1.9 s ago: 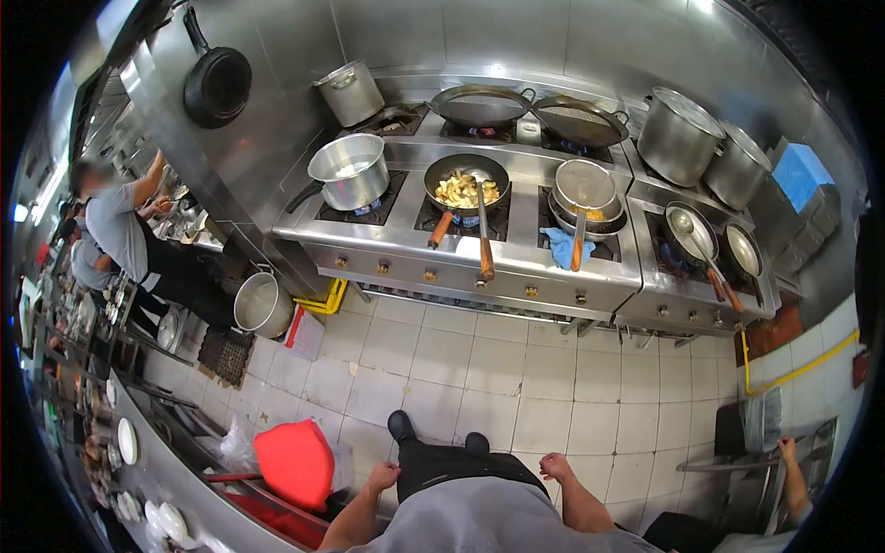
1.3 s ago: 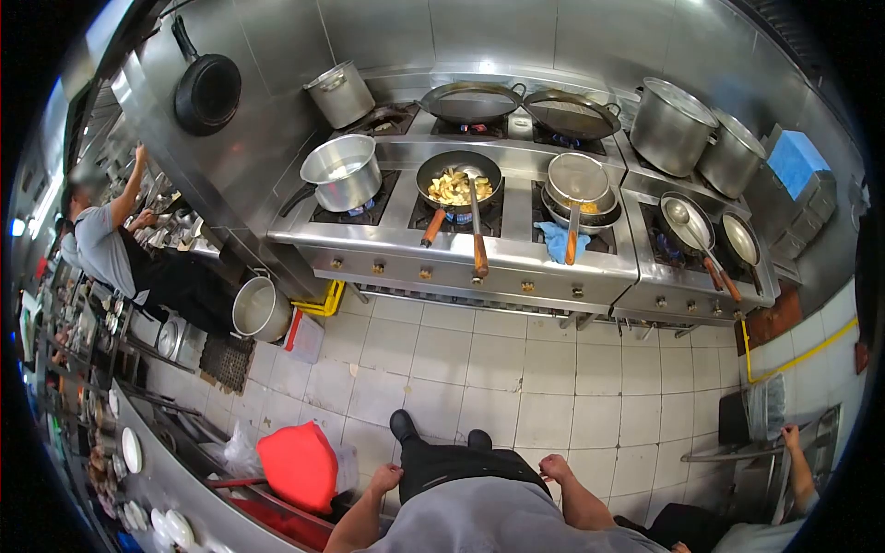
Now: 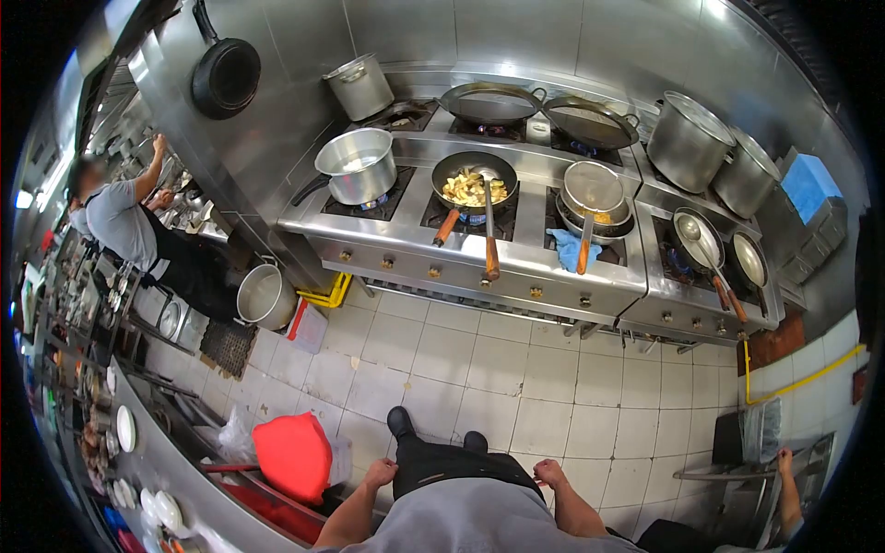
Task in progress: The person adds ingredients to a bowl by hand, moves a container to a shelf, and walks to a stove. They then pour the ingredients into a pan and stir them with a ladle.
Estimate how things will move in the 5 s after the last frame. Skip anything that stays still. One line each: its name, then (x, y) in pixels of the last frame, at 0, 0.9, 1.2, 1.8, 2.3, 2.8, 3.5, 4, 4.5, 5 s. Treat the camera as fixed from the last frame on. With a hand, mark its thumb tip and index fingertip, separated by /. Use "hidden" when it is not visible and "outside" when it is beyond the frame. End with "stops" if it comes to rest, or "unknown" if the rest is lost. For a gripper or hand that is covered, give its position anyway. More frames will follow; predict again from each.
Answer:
metal ladle with wooden handle: (489, 220) (489, 220) (489, 220) (489, 220) (483, 210) (507, 221) (492, 214) (513, 215) (502, 210) (504, 220)
left hand: (396, 464)/(394, 464) (392, 462)/(390, 462) (382, 457)/(380, 458) (371, 419)/(374, 427) (405, 271)/(420, 283) (465, 227)/(463, 234) (464, 233)/(463, 243) (464, 233)/(461, 241) (458, 232)/(456, 241) (460, 227)/(459, 238)
right hand: (535, 465)/(534, 466) (531, 464)/(532, 464) (526, 450)/(525, 450) (499, 238)/(511, 238) (499, 237)/(507, 227) (543, 240)/(547, 237) (516, 238)/(519, 234) (529, 236)/(533, 232) (520, 240)/(526, 236) (531, 247)/(533, 239)

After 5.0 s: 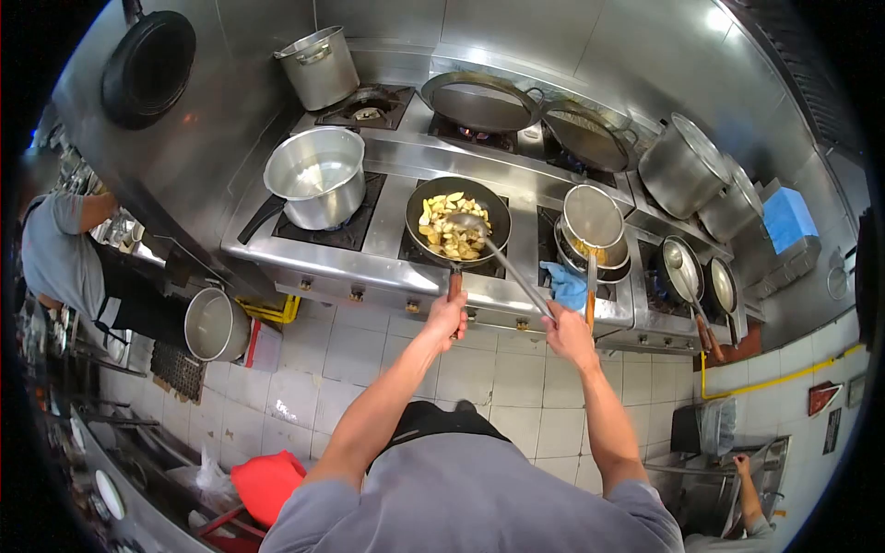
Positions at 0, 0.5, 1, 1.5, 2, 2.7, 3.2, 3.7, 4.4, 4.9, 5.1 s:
metal ladle with wooden handle: (513, 274) (511, 286) (492, 260) (486, 267) stops
left hand: (463, 284)/(461, 296) (456, 280)/(455, 290) (452, 288)/(453, 295) (426, 282)/(437, 292) (377, 456)/(374, 451) (371, 509)/(363, 509) (342, 504)/(337, 500) (335, 519)/(335, 519) (322, 496)/(320, 494) (328, 504)/(329, 503) (326, 511)/(328, 509)
right hand: (548, 316)/(549, 305) (535, 325)/(535, 320) (503, 305)/(510, 287) (520, 317)/(518, 319) (484, 470)/(489, 471) (475, 486)/(474, 485) (457, 483)/(464, 484) (440, 489)/(451, 483) (450, 491)/(456, 492) stops

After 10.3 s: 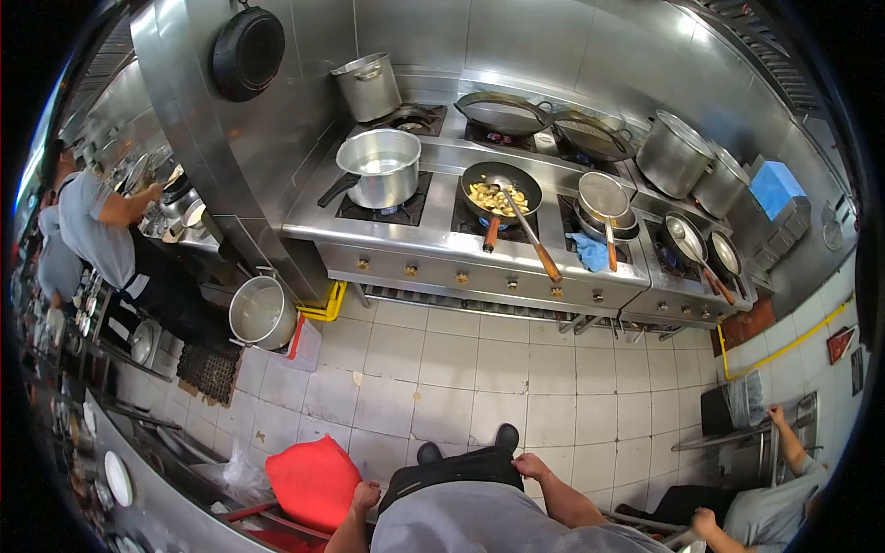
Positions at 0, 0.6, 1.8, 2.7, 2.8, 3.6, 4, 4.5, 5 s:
metal ladle with wooden handle: (526, 227) (526, 227) (518, 227) (541, 230) (543, 231) (532, 230) (548, 234) (542, 234) (529, 230)
left hand: (377, 487)/(377, 483) (376, 486)/(376, 481) (466, 289)/(467, 298) (505, 228)/(505, 241) (503, 229)/(502, 241) (501, 236)/(499, 248) stops
right hand: (510, 459)/(514, 463) (511, 458)/(513, 462) (537, 249)/(541, 234) (582, 246)/(574, 228) (590, 247)/(582, 228) (564, 252)/(561, 233) (587, 248)/(579, 230) (587, 251)/(579, 231) (566, 246)/(557, 224)

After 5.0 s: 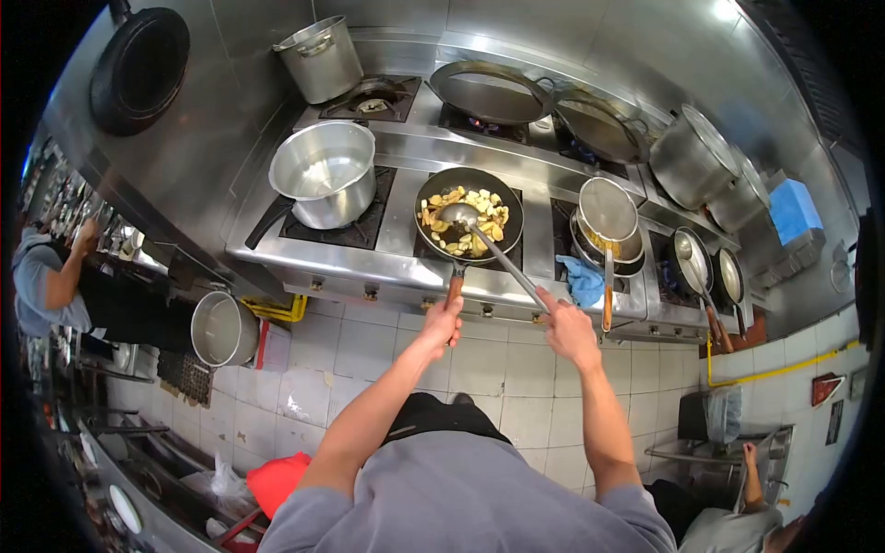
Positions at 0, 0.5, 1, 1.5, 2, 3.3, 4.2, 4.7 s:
black frying pan with wooden handle: (469, 214) (468, 214) (469, 215) (480, 221) (491, 230) (475, 217) stops
metal ladle with wooden handle: (510, 267) (527, 275) (508, 277) (537, 289) (548, 277) (527, 254) (522, 267) (518, 276)
left hand: (462, 295)/(460, 308) (459, 295)/(459, 309) (467, 298)/(466, 309) (486, 308)/(478, 310) (487, 336)/(478, 336) (476, 314)/(471, 309) (476, 305)/(470, 301) (475, 299)/(469, 298)
right hand: (553, 319)/(545, 286) (568, 332)/(564, 300) (558, 325)/(550, 297) (605, 345)/(600, 319) (604, 325)/(597, 302) (556, 310)/(556, 285) (562, 330)/(562, 303) (562, 328)/(559, 302)

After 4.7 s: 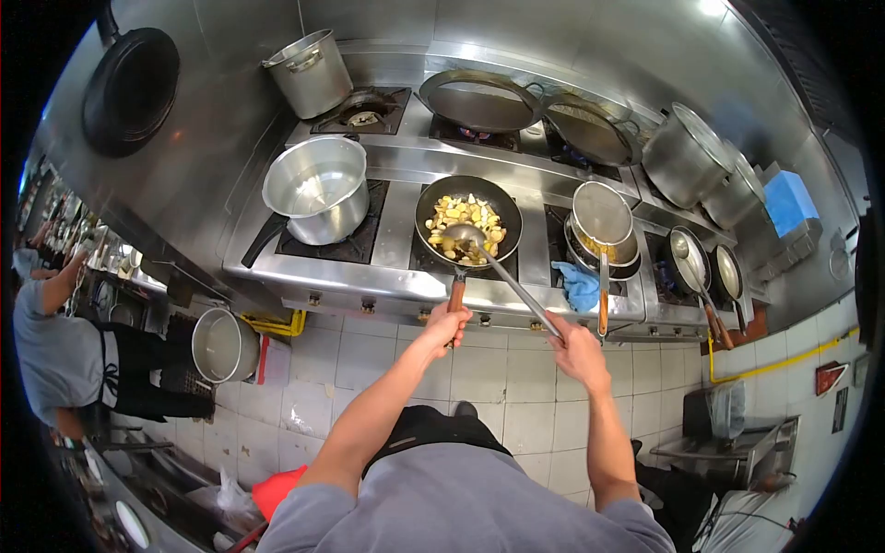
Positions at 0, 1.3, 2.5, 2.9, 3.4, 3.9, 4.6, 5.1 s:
left hand: (471, 310)/(465, 310) (436, 308)/(446, 318) (434, 448)/(429, 449) (341, 476)/(337, 482) (359, 504)/(358, 504) (328, 511)/(326, 510) (336, 506)/(334, 502) (356, 517)/(353, 513)
right hand: (558, 336)/(555, 310) (550, 327)/(552, 318) (516, 447)/(518, 443) (488, 466)/(498, 471) (474, 483)/(474, 491) (462, 489)/(478, 494) (442, 499)/(441, 489) (484, 495)/(484, 495)

